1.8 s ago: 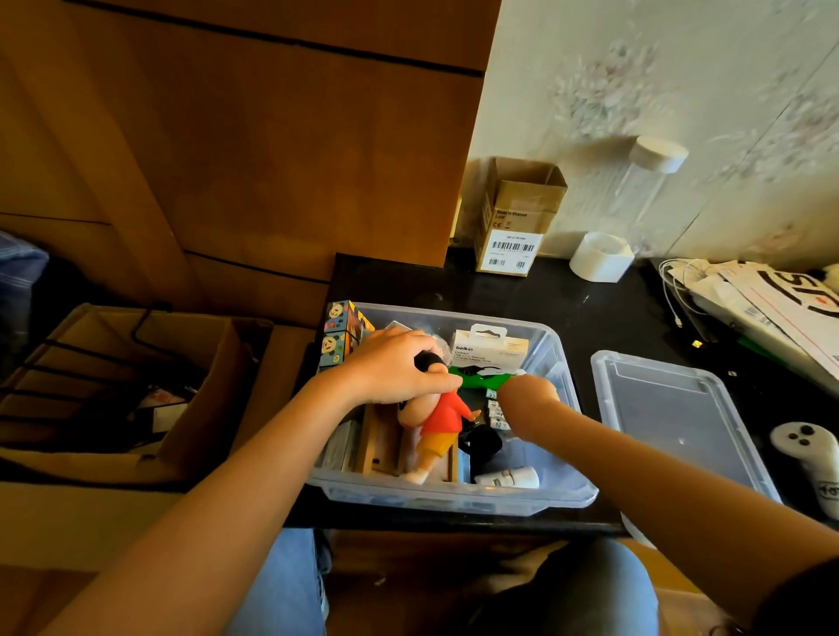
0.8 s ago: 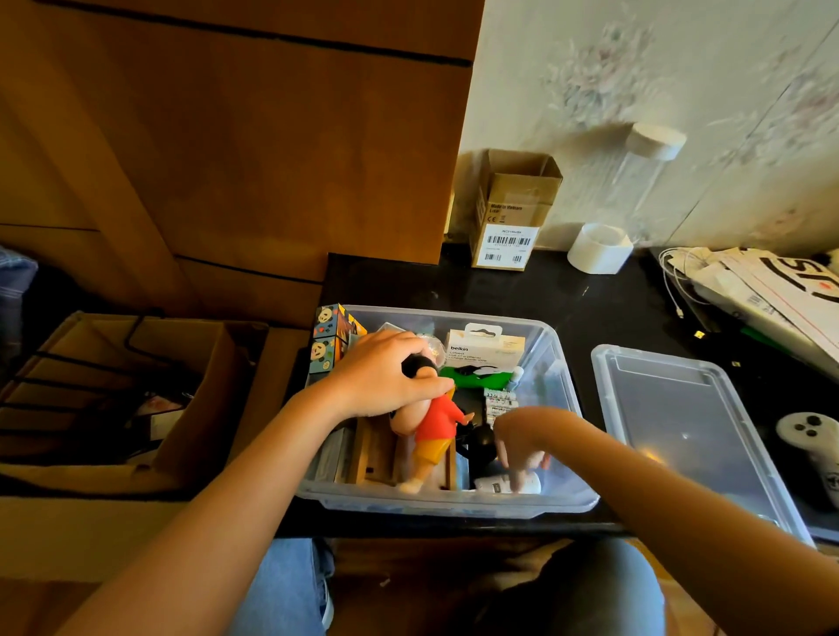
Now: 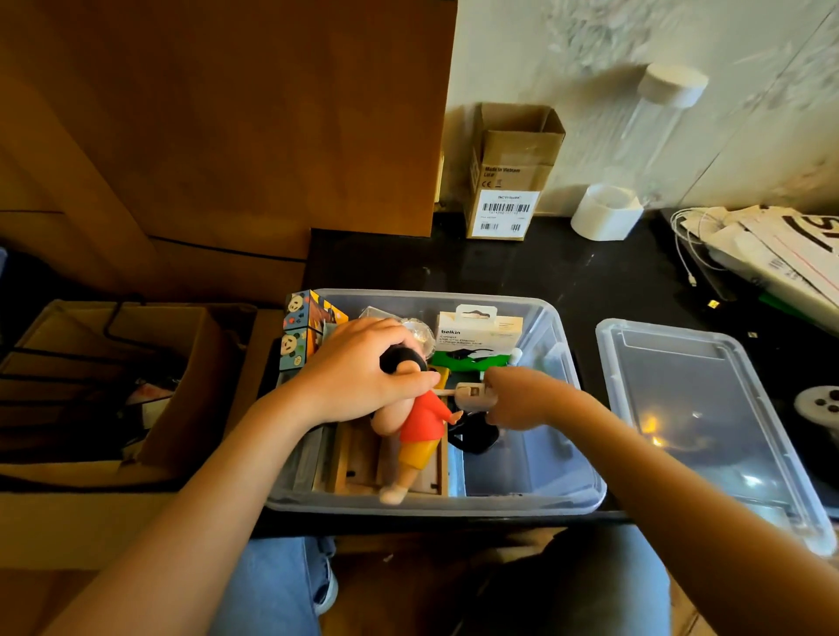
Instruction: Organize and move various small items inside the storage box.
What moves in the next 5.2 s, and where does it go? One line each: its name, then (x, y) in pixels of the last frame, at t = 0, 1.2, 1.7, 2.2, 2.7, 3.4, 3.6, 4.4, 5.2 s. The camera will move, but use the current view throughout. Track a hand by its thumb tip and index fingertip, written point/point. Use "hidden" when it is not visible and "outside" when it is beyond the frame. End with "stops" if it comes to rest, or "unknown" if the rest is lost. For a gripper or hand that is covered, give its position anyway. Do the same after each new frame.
small white bottle-shaped item: (475, 396) (462, 383) (462, 383) (462, 383) (462, 383) (462, 383) (462, 383) (462, 383) (466, 390)
round black cap: (475, 434) (475, 434) (475, 434) (475, 434) (475, 434) (475, 434) (472, 443) (481, 471) (488, 476)
right hand: (487, 410)/(483, 395) (497, 500)/(512, 471) (514, 435)/(506, 420) (504, 428)/(497, 420) (499, 420)/(480, 393) (498, 433)/(479, 414) (467, 466)/(470, 432) (489, 487)/(489, 451) (486, 378)/(468, 367)

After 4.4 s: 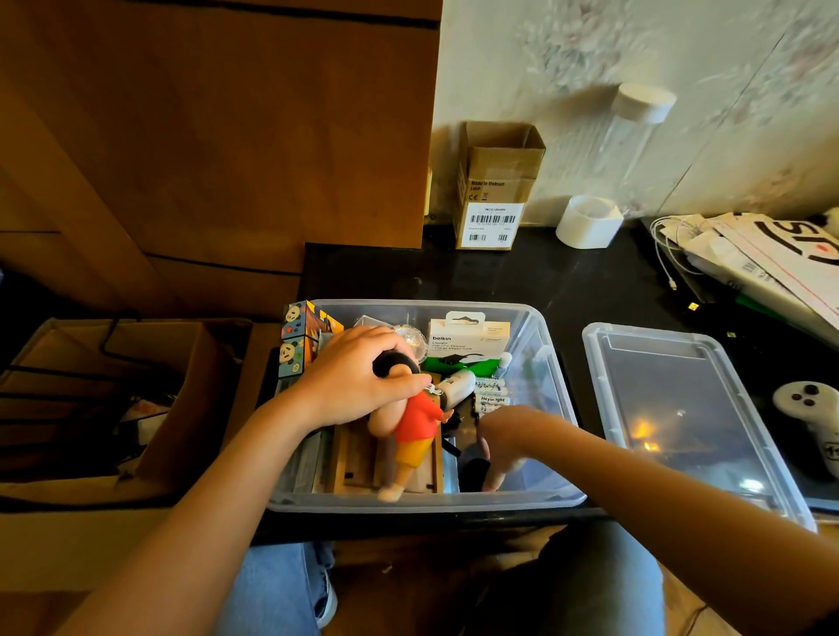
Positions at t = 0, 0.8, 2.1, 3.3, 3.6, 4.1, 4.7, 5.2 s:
bunch of white batteries: (492, 397) (492, 397) (492, 397) (501, 456) (502, 458) (492, 453) (512, 393) (512, 393)
right hand: (482, 487)/(483, 453) (477, 382)/(459, 372) (448, 397)/(446, 411) (477, 438)/(465, 408) (472, 423)/(473, 410) (500, 457)/(491, 428) (456, 434)/(457, 437) (443, 415)/(446, 428)

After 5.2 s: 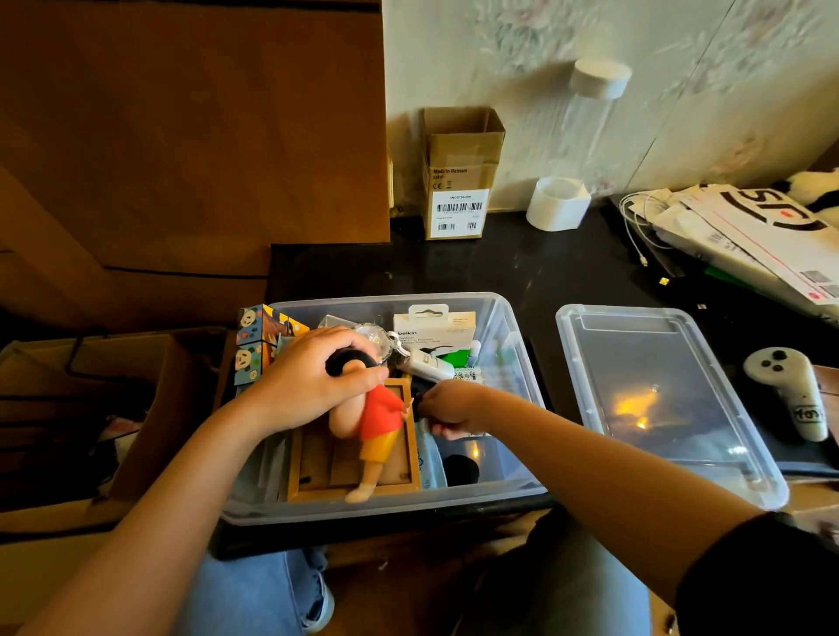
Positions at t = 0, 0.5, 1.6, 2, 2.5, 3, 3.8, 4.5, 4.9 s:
bunch of white batteries: (468, 379) (468, 379) (468, 379) (468, 379) (468, 379) (456, 421) (469, 436) stops
right hand: (417, 410)/(420, 423) (419, 427)/(414, 417) (411, 432)/(415, 448) (399, 445)/(393, 436) (469, 428)/(467, 399) (473, 442)/(450, 400) (430, 394)/(432, 397) (381, 372)/(388, 389) (378, 370)/(382, 399)

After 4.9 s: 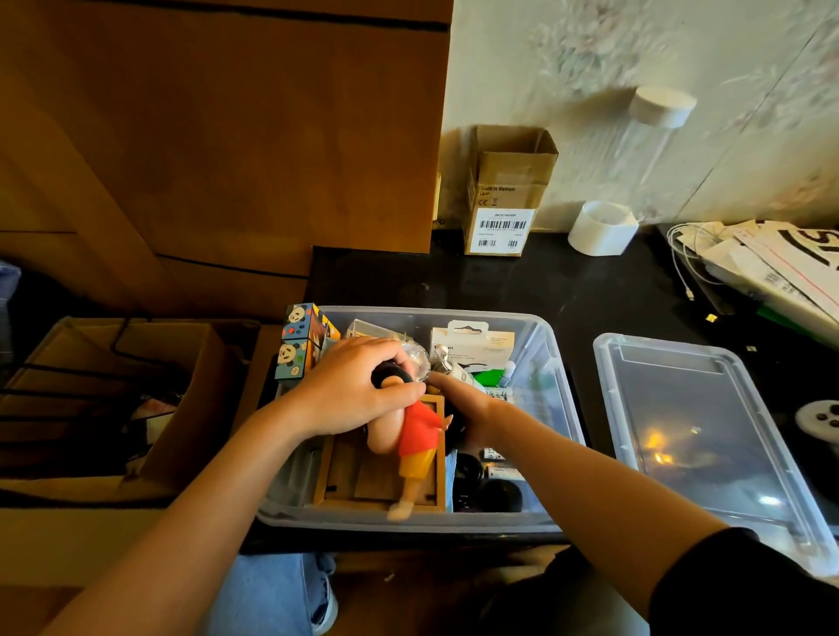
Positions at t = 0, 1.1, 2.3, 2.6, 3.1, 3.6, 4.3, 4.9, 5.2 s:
cartoon boy doll in red shirt: (417, 430) (415, 436) (436, 436) (436, 436) (440, 433) (440, 431) (493, 448) stops
panda picture cube: (304, 341) (304, 341) (304, 341) (304, 341) (304, 341) (304, 341) (294, 347) (436, 379) (473, 415)
pink rose display box: (374, 333) (374, 333) (374, 333) (374, 333) (374, 333) (374, 333) (374, 333) (374, 333) (364, 354)
left hand: (425, 384)/(417, 381) (409, 382)/(408, 388) (430, 382)/(427, 389) (430, 381)/(426, 388) (429, 379)/(422, 393) (421, 385)/(407, 376) (282, 331)/(271, 290) (336, 335)/(349, 332) (363, 360)/(340, 346)
right hand: (411, 382)/(413, 411) (407, 407)/(402, 424) (432, 408)/(435, 415) (435, 411)/(435, 416) (421, 398)/(418, 402) (422, 389)/(424, 373) (477, 418)/(480, 385) (446, 346)/(445, 353) (481, 381)/(490, 364)

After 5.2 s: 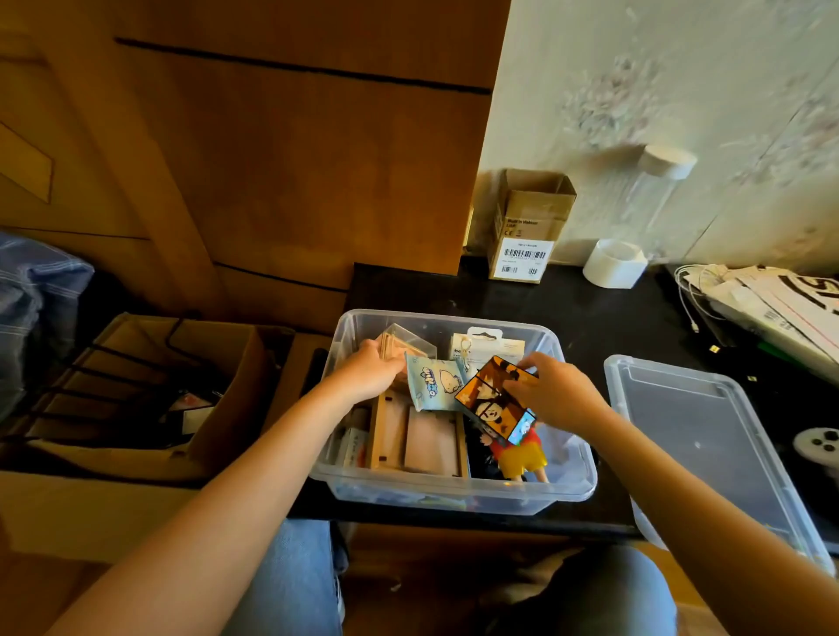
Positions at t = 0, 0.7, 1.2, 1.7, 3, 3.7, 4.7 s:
pink rose display box: (404, 349) (414, 342) (428, 300) (499, 363) (496, 376) (497, 379) (489, 383)
light blue sachet: (435, 383) (460, 407) (443, 401) stops
left hand: (404, 352)/(383, 341) (427, 347)/(389, 326) (406, 285)/(387, 282) (378, 375)/(392, 361) (366, 370)/(372, 362) (371, 380)/(368, 389) (392, 367)/(372, 379)
right hand: (506, 375)/(513, 364) (449, 406)/(447, 362) (486, 306)/(463, 319) (513, 324)/(496, 336) (523, 344)/(507, 346) (519, 346)/(505, 347) (509, 348)/(498, 352)

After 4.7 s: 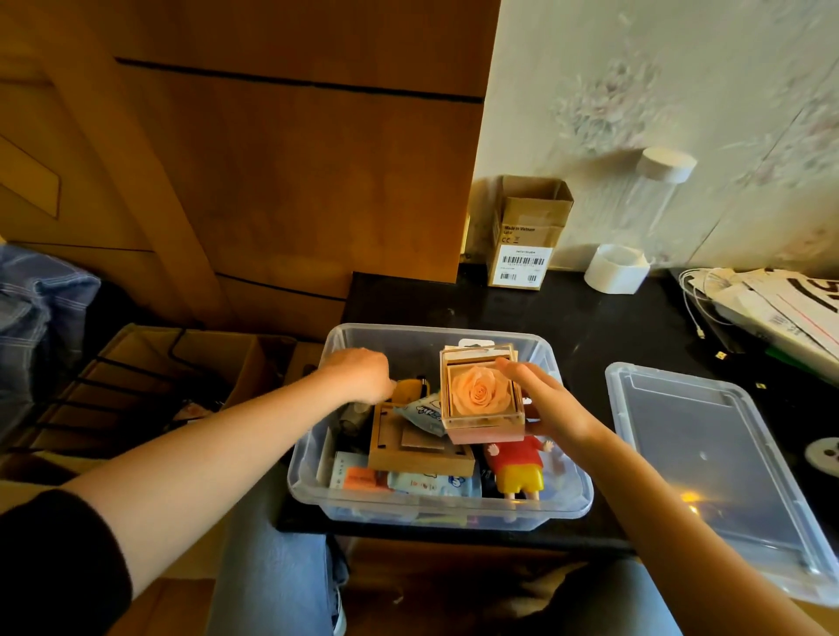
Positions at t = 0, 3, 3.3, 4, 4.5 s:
pink rose display box: (481, 395) (488, 406) (488, 406) (439, 377) (396, 388)
white Belkin package: (477, 346) (477, 346) (477, 346) (477, 346) (473, 364)
small beige gadget: (357, 410) (383, 393) (383, 393) (383, 393) hidden
small white battery: hidden hidden hidden (353, 343) (360, 360)
right hand: (500, 359)/(491, 363) (518, 371)/(492, 383) (520, 372)/(493, 385) (459, 341)/(445, 361) (495, 367)/(504, 380)

